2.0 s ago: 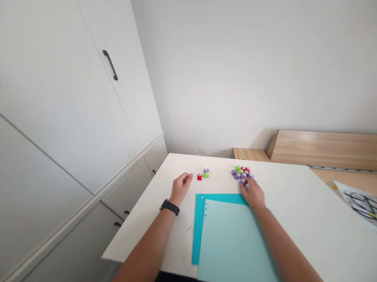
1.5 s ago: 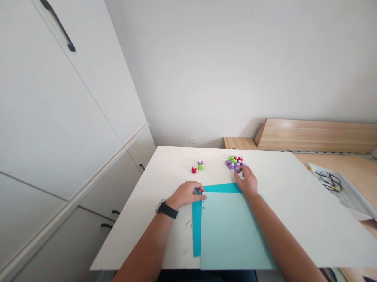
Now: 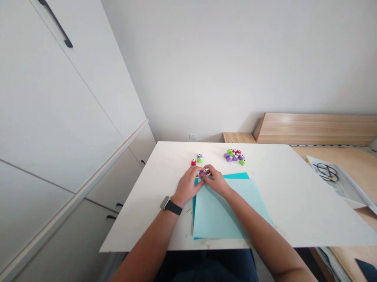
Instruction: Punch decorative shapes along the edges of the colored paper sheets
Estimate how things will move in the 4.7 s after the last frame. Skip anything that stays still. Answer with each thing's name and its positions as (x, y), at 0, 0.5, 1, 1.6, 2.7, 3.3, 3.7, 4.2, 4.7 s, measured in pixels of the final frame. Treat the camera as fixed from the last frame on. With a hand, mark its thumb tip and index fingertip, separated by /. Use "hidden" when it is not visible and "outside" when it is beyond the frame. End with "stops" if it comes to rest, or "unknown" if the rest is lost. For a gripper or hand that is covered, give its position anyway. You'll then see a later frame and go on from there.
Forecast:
purple craft punch: (203, 172) (193, 173) (196, 186) (197, 189) (197, 188) (196, 186) (197, 188) (201, 189) (197, 189)
left hand: (202, 182)/(204, 171) (196, 178)/(195, 171) (196, 191)/(198, 184) (196, 191)/(199, 185) (200, 192)/(199, 185) (199, 190)/(199, 184) (199, 191)/(200, 185) (202, 194)/(203, 185) (201, 193)/(199, 188)
right hand: (202, 176)/(203, 170) (205, 181)/(207, 180) (206, 180)/(209, 182) (206, 182)/(209, 182) (205, 181)/(205, 182) (210, 178)/(211, 179) (207, 179)/(207, 179) (208, 178)/(209, 176) (256, 189)/(255, 184)

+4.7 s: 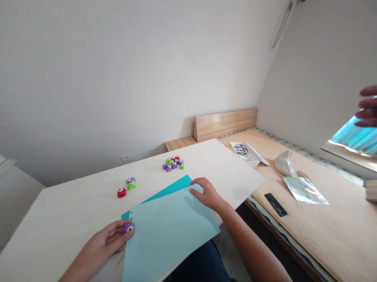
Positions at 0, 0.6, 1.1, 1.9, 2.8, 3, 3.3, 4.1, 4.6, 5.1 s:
light blue paper sheet: (168, 230) (164, 239) (186, 226) (237, 188) (233, 190) (227, 194) (208, 209) (159, 226) (159, 224) (160, 192)
teal paper sheet: (163, 224) (161, 232) (182, 219) (234, 183) (231, 185) (226, 189) (205, 203) (155, 220) (156, 218) (157, 181)
orange paper sheet: hidden hidden hidden hidden hidden hidden hidden (157, 221) (156, 220) (161, 182)
purple craft punch: (128, 229) (121, 249) (149, 229) (136, 209) (134, 210) (133, 211) (125, 218) (93, 239) stops
left hand: (133, 230)/(133, 224) (128, 261)/(118, 247) (143, 239)/(141, 222) (147, 206)/(141, 205) (139, 213)/(136, 208) (138, 214)/(135, 209) (131, 220)/(128, 214) outside/(149, 232) (154, 271)/(155, 231) (118, 198)/(118, 189)
right hand: (191, 190)/(191, 185) (189, 208)/(197, 195) (202, 203)/(209, 191) (251, 182)/(260, 180) (253, 187)/(254, 190) (249, 187)/(249, 190) (230, 190)/(230, 193) (187, 203)/(193, 210) (179, 191)/(179, 185) (189, 175)/(190, 167)

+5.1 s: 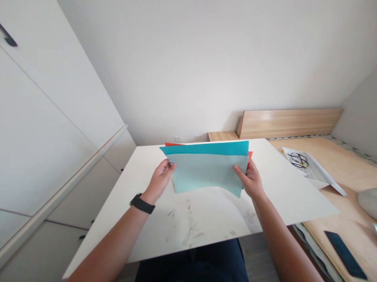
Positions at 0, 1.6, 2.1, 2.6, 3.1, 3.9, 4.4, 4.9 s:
light blue paper sheet: (207, 172) (204, 171) (203, 194) stops
teal paper sheet: (206, 162) (204, 169) (203, 193) (203, 194) hidden hidden hidden hidden
orange paper sheet: (209, 164) (204, 168) (203, 191) stops
green craft punch: (182, 161) (182, 161) (182, 161) (182, 161) (182, 161) (183, 157) (185, 156) (190, 151)
purple craft punch: (182, 156) (182, 156) (182, 156) (182, 156) (182, 156) (182, 156) (182, 156) (193, 148)
right hand: (236, 166)/(236, 159) (229, 172)/(225, 168) (222, 177)/(223, 178) (224, 181)/(227, 175) (226, 172)/(229, 165) (206, 155)/(209, 150) (205, 155)/(209, 147) (215, 154)/(219, 144)

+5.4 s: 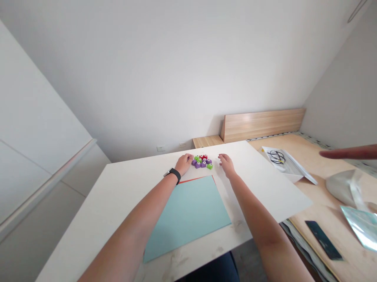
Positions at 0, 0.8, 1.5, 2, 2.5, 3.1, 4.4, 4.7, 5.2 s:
green craft punch: (210, 166) (210, 166) (210, 166) (211, 166) (212, 166) (149, 197) (144, 208) stops
left hand: (193, 156)/(193, 158) (197, 153)/(199, 156) (145, 194)/(144, 190) (152, 202)/(151, 196) (144, 196)/(146, 196) (144, 205)/(148, 192) (139, 212)/(145, 203) stops

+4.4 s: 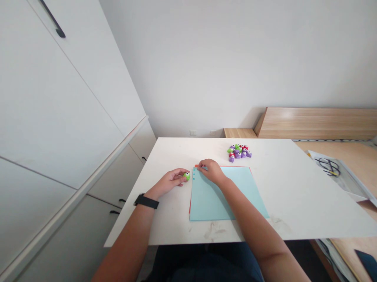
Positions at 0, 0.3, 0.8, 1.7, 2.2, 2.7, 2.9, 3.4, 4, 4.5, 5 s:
green craft punch: (187, 176) (187, 177) (187, 176) (190, 175) (191, 176) (191, 177) (191, 177) (192, 177) (195, 180) stops
left hand: (187, 178)/(189, 173) (187, 178)/(189, 173) (187, 178)/(190, 173) (190, 179)/(192, 173) (192, 177)/(191, 175) (192, 178)/(191, 176) (191, 177)/(191, 176) (192, 178)/(191, 176) (196, 180)/(196, 177) (198, 180)/(198, 178) (199, 181)/(198, 177)

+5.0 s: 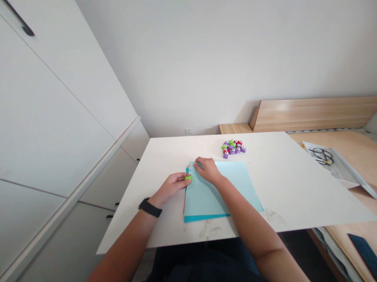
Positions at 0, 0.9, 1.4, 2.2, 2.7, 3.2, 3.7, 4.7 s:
purple craft punch: (226, 155) (226, 155) (226, 155) (226, 155) (226, 155) (226, 155) (220, 143) (182, 176)
green craft punch: (188, 179) (188, 178) (179, 171) (184, 153) (189, 149) stops
left hand: (192, 181)/(192, 177) (191, 180)/(191, 176) (179, 169)/(181, 168) (184, 150)/(185, 152) (195, 147)/(194, 146) (232, 154)/(225, 146) (224, 145)/(220, 140) (184, 181)/(184, 174)

